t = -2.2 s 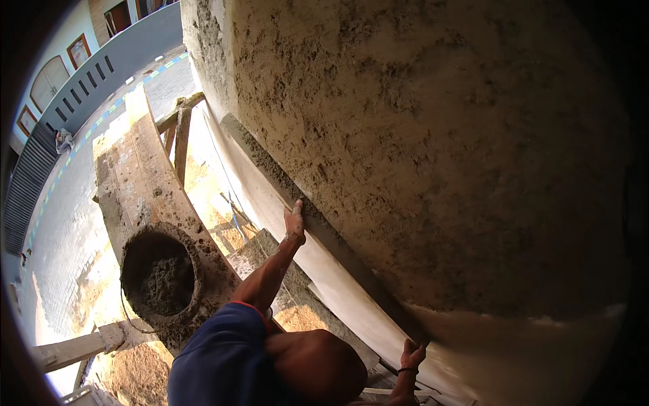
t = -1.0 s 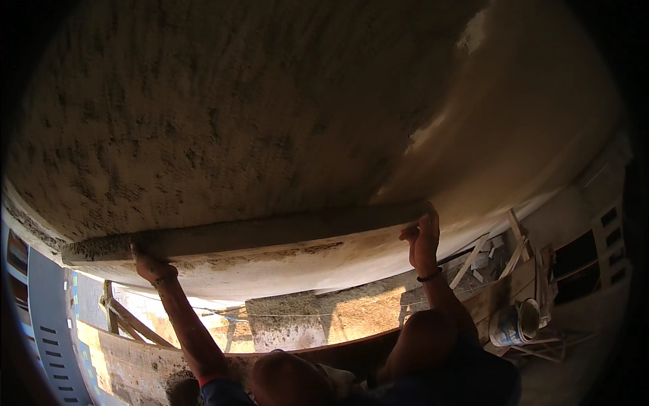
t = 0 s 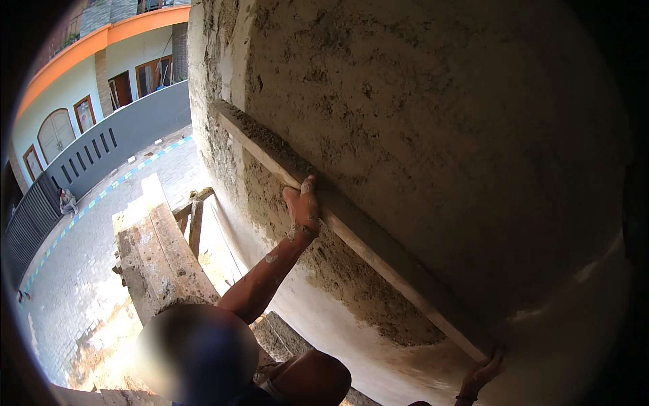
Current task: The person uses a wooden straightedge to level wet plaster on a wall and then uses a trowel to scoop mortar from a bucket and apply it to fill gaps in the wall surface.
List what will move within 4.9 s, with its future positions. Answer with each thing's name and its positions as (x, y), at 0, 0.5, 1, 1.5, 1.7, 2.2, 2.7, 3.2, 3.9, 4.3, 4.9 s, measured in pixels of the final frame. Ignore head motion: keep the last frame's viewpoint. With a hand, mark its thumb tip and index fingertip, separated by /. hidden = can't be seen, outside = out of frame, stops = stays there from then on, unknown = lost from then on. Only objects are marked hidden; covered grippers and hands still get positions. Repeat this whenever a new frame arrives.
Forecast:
long wooden straightedge: (350, 225) (353, 178) (379, 142) (445, 40) (419, 106) (385, 183) (525, 55) (459, 188) (404, 320) (550, 361) (522, 405)
left hand: (308, 177)/(305, 183) (308, 122)/(295, 138) (348, 85)/(326, 100) outside (334, 21)/(317, 36) (315, 110)/(312, 117) outside (284, 55)/(299, 60) (270, 267)/(280, 270) (270, 321)/(283, 312) (285, 377)/(321, 361)
right hand: (484, 362)/(500, 350) (499, 344)/(512, 332) (516, 342)/(531, 333) (565, 289)/(586, 281) (545, 316)/(564, 306) (519, 344)/(533, 331) unknown

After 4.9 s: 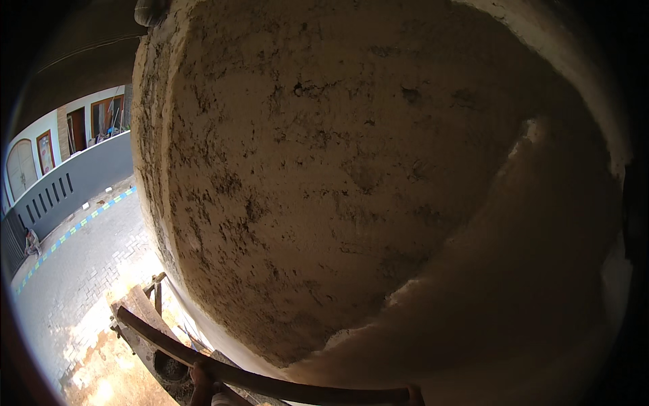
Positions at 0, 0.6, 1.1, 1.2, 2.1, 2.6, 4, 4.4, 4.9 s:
long wooden straightedge: (243, 380) (242, 381) (246, 382) (238, 385) (209, 372) (183, 349) (187, 352) (186, 352) (136, 336)
left hand: (198, 361)/(206, 360) (199, 365)/(205, 364) (206, 371)/(215, 371) (204, 376)/(214, 375) (198, 371)/(207, 368) (178, 367)/(190, 363) (185, 358)/(191, 355) (179, 363)/(180, 364) (183, 391)/(180, 392)
right hand: (393, 402)/(406, 382) (409, 388)/(418, 375) (425, 379)/(433, 368) (428, 376)/(436, 364) (386, 351)/(399, 305) (179, 329)/(175, 295) (203, 330)/(200, 298) (189, 321)/(182, 292) (157, 308)/(163, 275)

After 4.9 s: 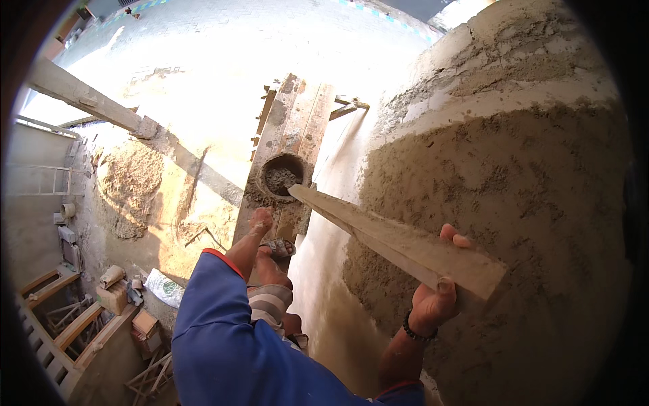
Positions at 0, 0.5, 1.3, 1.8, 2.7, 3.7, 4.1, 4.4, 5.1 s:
long wooden straightedge: (350, 218) (492, 301) (461, 324) (493, 145) (401, 82) (419, 85) (430, 88) (435, 87) (436, 81)
left hand: (269, 213)/(265, 208) (303, 215)/(291, 184) (447, 335)/(493, 319) (536, 144)/(521, 90) (421, 88)/(413, 76) (432, 94)/(436, 70) (436, 96)/(444, 71) (436, 97)/(445, 68) (447, 87)/(458, 65)

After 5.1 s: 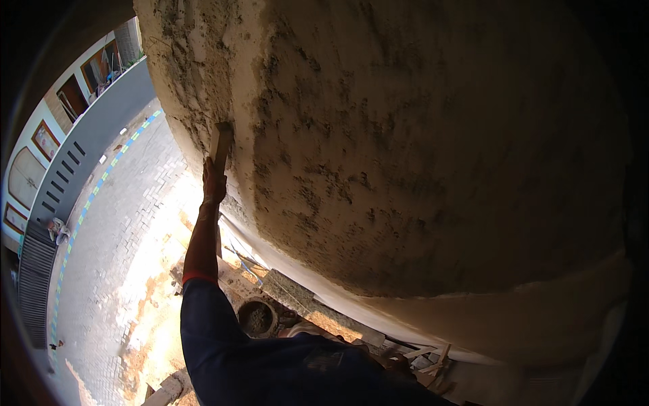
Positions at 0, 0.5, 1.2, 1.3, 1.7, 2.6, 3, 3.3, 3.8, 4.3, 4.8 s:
long wooden straightedge: (216, 188) (211, 213) stops
left hand: (224, 176)/(206, 156) (225, 216)/(209, 209) (288, 338)/(289, 345) (292, 339)/(293, 345) (305, 369)/(299, 369) (376, 304)/(363, 285) (378, 250)/(357, 249) (367, 237)/(363, 233) (340, 248)/(332, 250) (309, 319)/(305, 320) (334, 388)/(322, 385)
right hand: (388, 360)/(390, 354) (387, 348)/(391, 342) (408, 371)/(408, 367) (411, 371)/(410, 368) (430, 357)/(429, 354) (420, 369)/(419, 368) (421, 365)/(421, 362) (415, 376)/(414, 376) (400, 386)/(402, 384) (398, 397)/(399, 394) (444, 385)/(444, 381)

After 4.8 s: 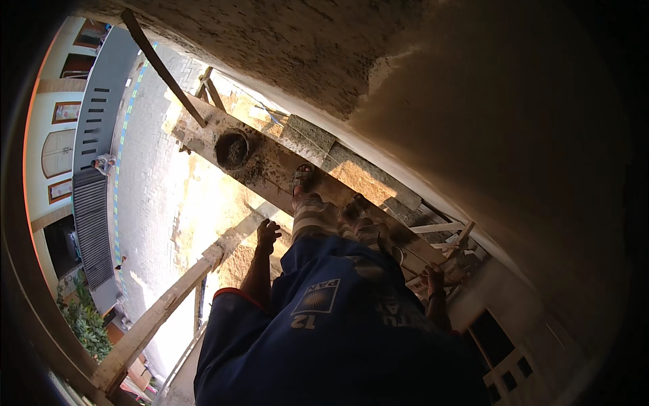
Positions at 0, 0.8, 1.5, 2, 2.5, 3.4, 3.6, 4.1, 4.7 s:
wooden-handled metal trowel: hidden hidden hidden hidden hidden (384, 252) (384, 252) (393, 260) (272, 262)
left hand: (274, 222)/(268, 219) (276, 262)/(277, 261) (320, 299)/(320, 297) (329, 300)/(329, 298) (319, 301)/(320, 299) (379, 252)/(386, 251) (380, 253)/(391, 250) (399, 264)/(402, 260) (287, 269)/(281, 273)
right hand: (426, 266)/(430, 261) (415, 197)/(417, 187) (404, 159)/(404, 151) (367, 169)/(366, 160) (341, 172)/(340, 162) (268, 158)/(268, 152) (270, 167)/(271, 161) (279, 174)/(279, 171) (279, 216)/(280, 213)

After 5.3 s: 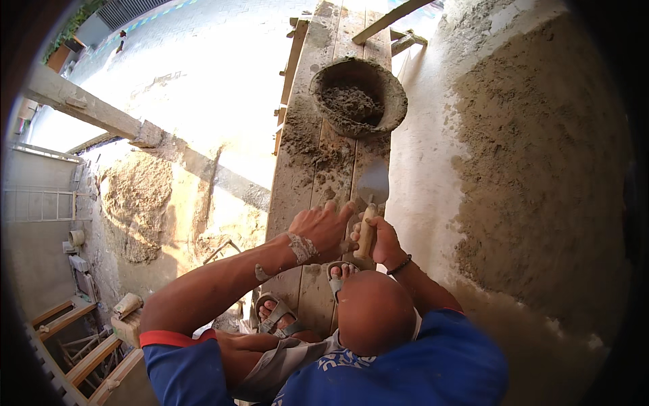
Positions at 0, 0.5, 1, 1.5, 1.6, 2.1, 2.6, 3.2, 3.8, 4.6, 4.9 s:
black mortar bucket: (357, 98) (364, 99) (320, 133) (271, 253) (274, 255) (269, 261) stops
wooden-handled metal trowel: (371, 203) (397, 237) (413, 160) (359, 180) (351, 178) (275, 171) (307, 127) (353, 193) (288, 156) (388, 116) (364, 99)
left hand: (347, 236)/(344, 196) (343, 116)/(342, 120) (276, 154)/(282, 149) (232, 292)/(229, 269) (234, 294)/(231, 272) (237, 296)/(230, 275) (241, 295)/(231, 275) (244, 298)/(235, 279) (243, 301)/(234, 281) stops
right hand: (369, 219)/(360, 219) (394, 256)/(396, 254) (411, 178)/(415, 172) (361, 200)/(364, 191) (348, 199)/(351, 189) (292, 190)/(292, 169) (319, 143)/(321, 132) (354, 218)/(360, 205) (309, 188)/(309, 168) (384, 128)/(385, 126) (365, 113)/(366, 107)

